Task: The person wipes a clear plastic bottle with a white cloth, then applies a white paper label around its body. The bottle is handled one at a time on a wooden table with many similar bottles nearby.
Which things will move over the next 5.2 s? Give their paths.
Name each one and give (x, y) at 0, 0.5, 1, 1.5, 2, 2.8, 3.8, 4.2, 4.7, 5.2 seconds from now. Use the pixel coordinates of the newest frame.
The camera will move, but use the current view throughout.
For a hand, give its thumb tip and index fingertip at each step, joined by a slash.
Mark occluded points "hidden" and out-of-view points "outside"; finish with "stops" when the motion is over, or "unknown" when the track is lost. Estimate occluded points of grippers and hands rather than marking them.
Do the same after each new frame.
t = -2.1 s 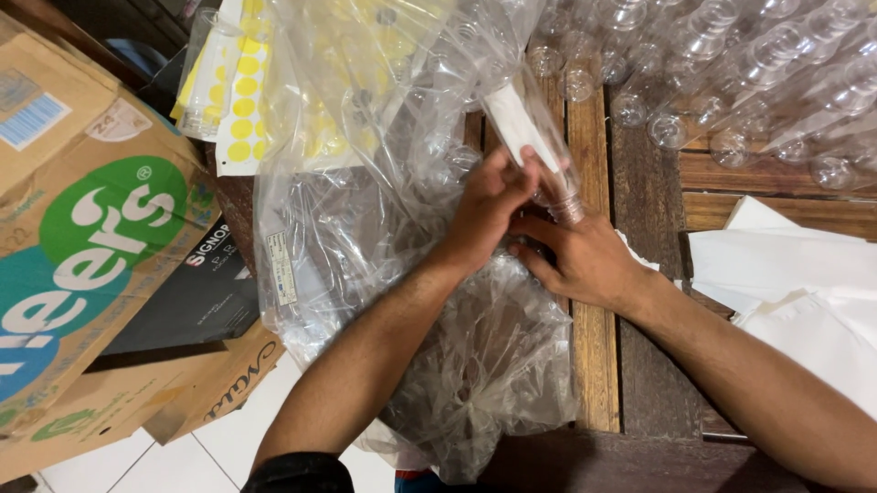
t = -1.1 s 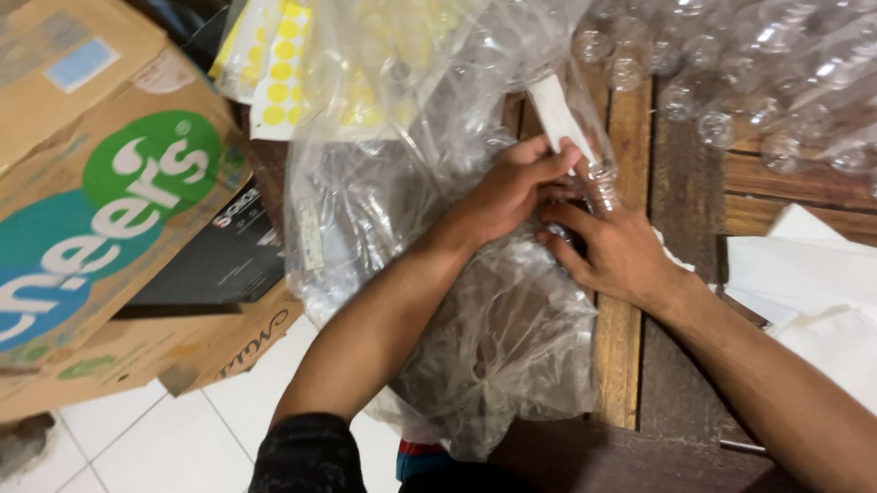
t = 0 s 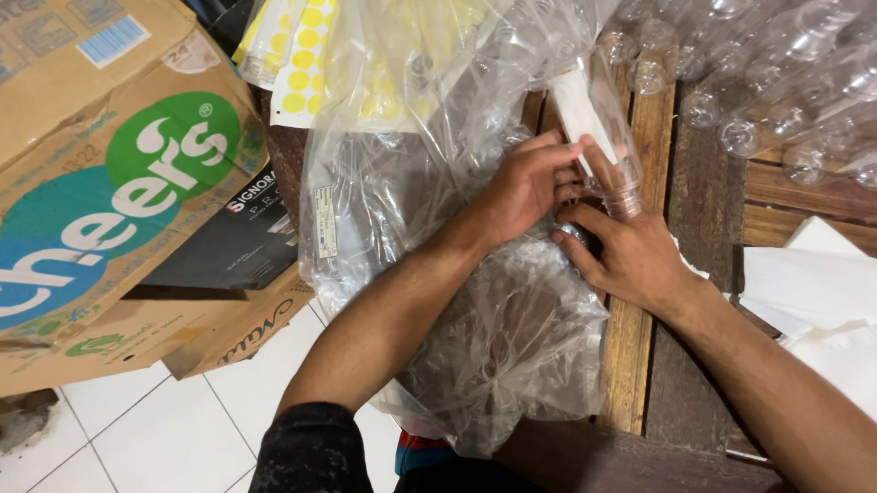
clear plastic bottle: (596, 127) (601, 123) (598, 122) (601, 122) (595, 124) (599, 117) (574, 143) (573, 142) (571, 142) (579, 143)
folded white paper strip: (582, 118) (590, 113) (588, 113) (591, 113) (585, 117) (593, 114) (565, 132) (562, 131) (561, 132) (569, 134)
left hand: (585, 143)/(590, 139) (592, 171)/(595, 134) (604, 165)/(605, 136) (624, 179)/(620, 134) (616, 175)/(611, 136) (606, 165)/(594, 120) (605, 144)/(609, 130) (598, 146)/(603, 137) (593, 145)/(602, 136) (611, 149)/(600, 137)

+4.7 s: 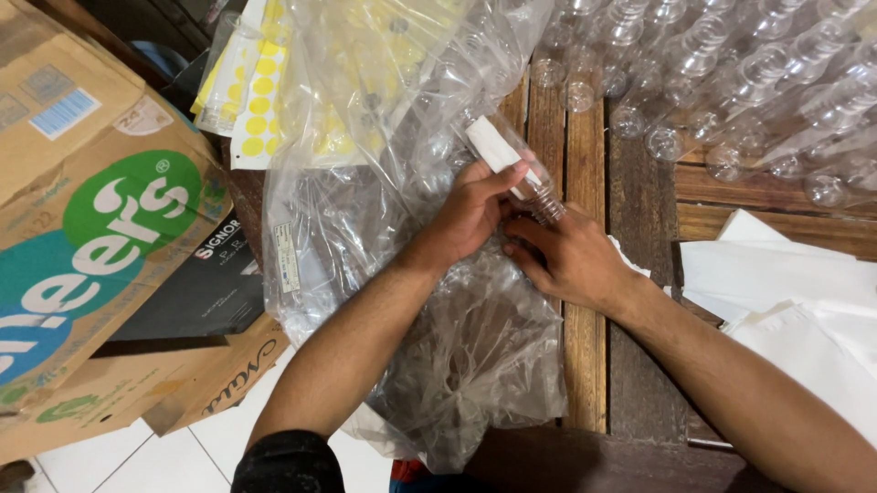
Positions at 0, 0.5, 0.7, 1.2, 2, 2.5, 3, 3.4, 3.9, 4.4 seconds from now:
clear plastic bottle: (508, 160) (514, 161) (514, 160) (534, 151) (537, 149) (533, 148) (540, 139) (536, 134) (539, 130) (533, 137)
folded white paper strip: (499, 152) (506, 154) (506, 153) (525, 147) (528, 143) (525, 143) (530, 134) (528, 132) (532, 124) (527, 134)
left hand: (526, 162)/(537, 152) (539, 165)/(532, 154) (540, 167)/(530, 154) (546, 181)/(534, 150) (543, 174)/(540, 152) (530, 167)/(537, 153) (527, 157)/(531, 145) (530, 169)/(527, 135) (548, 190)/(531, 139) (552, 190)/(533, 144)

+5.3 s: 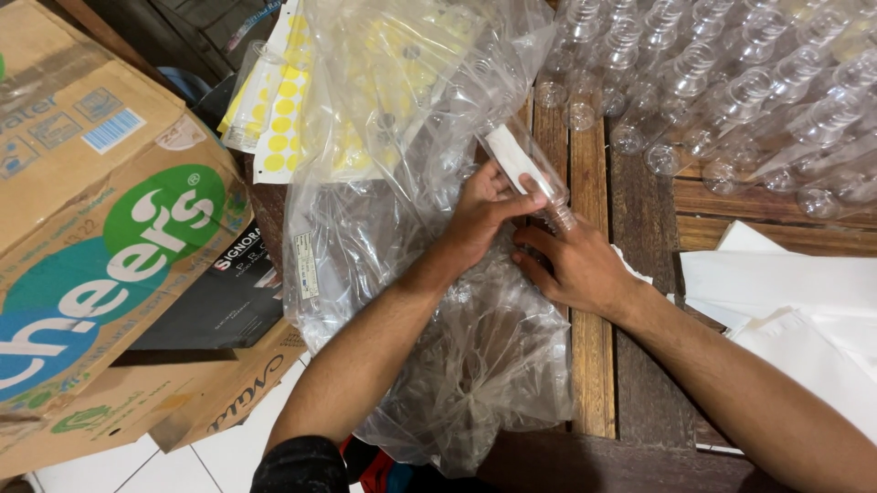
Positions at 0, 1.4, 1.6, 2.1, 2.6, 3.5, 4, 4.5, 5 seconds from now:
clear plastic bottle: (521, 164) (533, 161) (532, 158) (537, 155) (536, 155) (531, 158) (522, 160) (522, 163) (529, 156)
folded white paper strip: (514, 160) (527, 155) (527, 152) (533, 151) (529, 151) (525, 152) (514, 155) (511, 157) (518, 150)
left hand: (542, 201)/(527, 166) (539, 187)/(529, 160) (538, 185)/(531, 157) (539, 181)/(533, 157) (538, 183)/(531, 157) (538, 182)/(533, 153) (521, 179)/(515, 152) (519, 175)/(521, 156) (530, 179)/(532, 159)

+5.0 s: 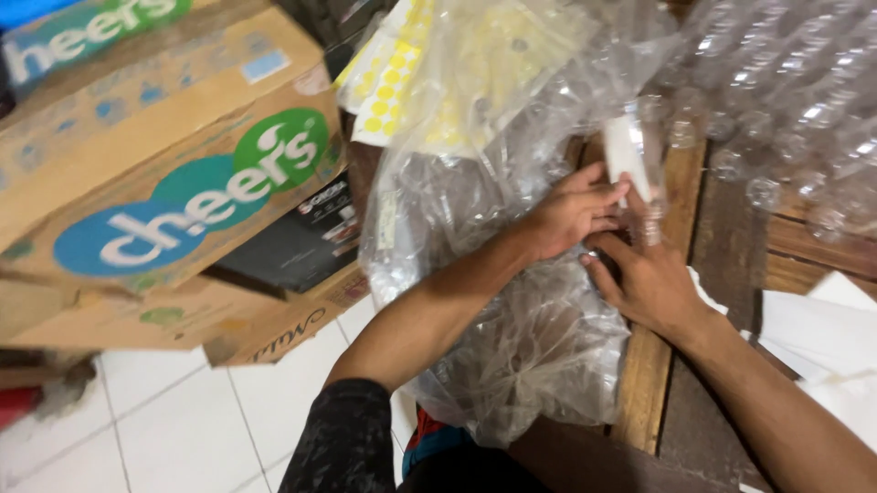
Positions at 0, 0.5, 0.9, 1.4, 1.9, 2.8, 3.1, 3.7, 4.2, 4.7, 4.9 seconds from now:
clear plastic bottle: (636, 164) (615, 170) (615, 174) (622, 171) (624, 169) (621, 172) (630, 169) (636, 167) (627, 171) (625, 174) (619, 173)
folded white paper strip: (626, 156) (607, 162) (607, 166) (613, 166) (612, 165) (610, 164) (617, 163) (625, 161) (616, 164) (614, 168) (609, 167)
left hand: (632, 187)/(635, 169) (629, 179)/(640, 172) (622, 179)/(620, 171) (622, 179)/(622, 166) (634, 190)/(633, 165) (635, 203)/(627, 168) (637, 206)/(637, 165) (635, 211)/(637, 171) (642, 217)/(644, 179) stops
right hand: (581, 260)/(580, 239) (585, 264)/(583, 242) (584, 266)/(582, 252) (586, 266)/(584, 248) (583, 270)/(584, 254) (587, 270)/(588, 253) (591, 269)/(592, 257) (592, 264)/(594, 251) (587, 265)/(589, 247) stops

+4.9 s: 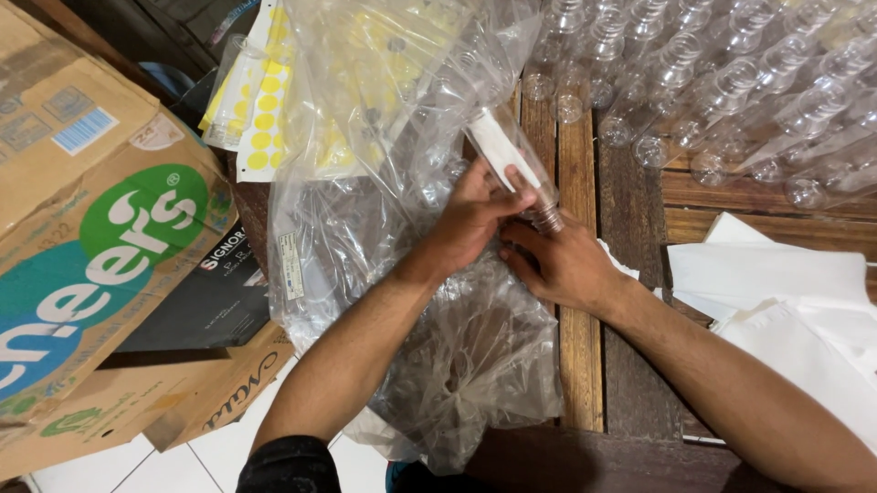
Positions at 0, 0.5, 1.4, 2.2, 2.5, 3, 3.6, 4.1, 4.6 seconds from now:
clear plastic bottle: (508, 160) (500, 164) (511, 171) (509, 143) (509, 148) (505, 145) (504, 144) (508, 140) (507, 150)
folded white paper strip: (502, 153) (483, 161) (505, 172) (499, 143) (505, 146) (503, 148) stops
left hand: (534, 200)/(519, 154) (514, 168)/(500, 144) (528, 192)/(510, 150) (518, 174)/(521, 155) (531, 182)/(527, 157) (524, 182)/(513, 149) (526, 179)/(512, 144) (531, 181)/(509, 134) (527, 179)/(504, 137)
right hand: (502, 257)/(500, 239) (508, 272)/(503, 253) (532, 211)/(558, 222) (494, 269)/(489, 246) (495, 252)/(495, 228) (489, 259)/(492, 228) (487, 258)/(490, 230) (491, 260)/(491, 228) (496, 269)/(493, 236)

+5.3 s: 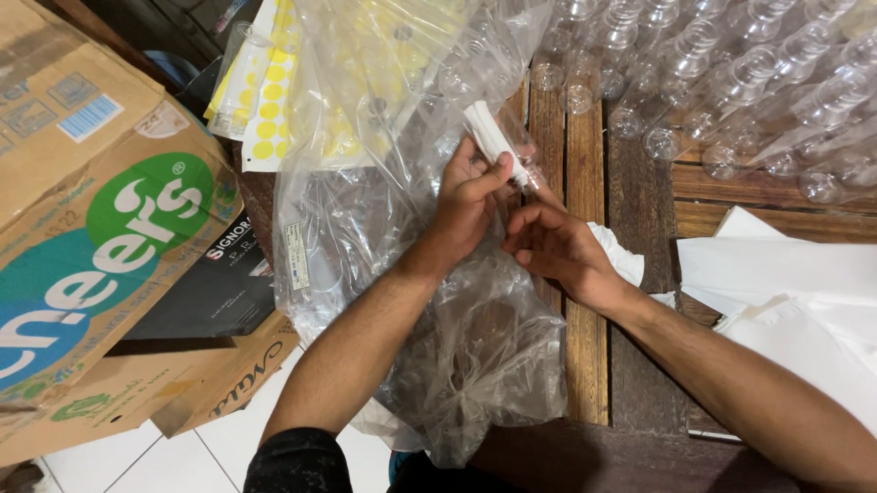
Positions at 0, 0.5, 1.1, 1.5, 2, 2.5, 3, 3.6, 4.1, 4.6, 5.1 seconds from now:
clear plastic bottle: (502, 142) (491, 137) (469, 131) (488, 139) (529, 133) (522, 139) (495, 160) (504, 164) (503, 161) (500, 163) (516, 166)
folded white paper strip: (495, 141) (502, 148) (569, 149) (563, 136) (546, 130) stops
crumpled white tissue: (615, 257) (615, 257) (615, 257) (615, 257) (615, 257) (601, 246) (580, 199) (592, 196) (591, 190) (589, 192) (632, 169)
left hand: (509, 149)/(499, 126) (491, 139)/(471, 107) (470, 126)/(459, 105) (490, 143)/(484, 115) (535, 198)/(519, 135) (532, 188)/(529, 150) (533, 192)/(530, 155) (550, 198)/(532, 146) (542, 194)/(528, 150) stops
right hand: (515, 253)/(508, 232) (545, 230)/(526, 199) (607, 156)/(626, 133) (595, 162)/(606, 142) (611, 277)/(567, 228) (592, 229)/(575, 224) (573, 210)/(563, 192) (569, 196)/(567, 154) (574, 185)/(581, 170) (563, 199)/(566, 163) (643, 149)/(620, 163)

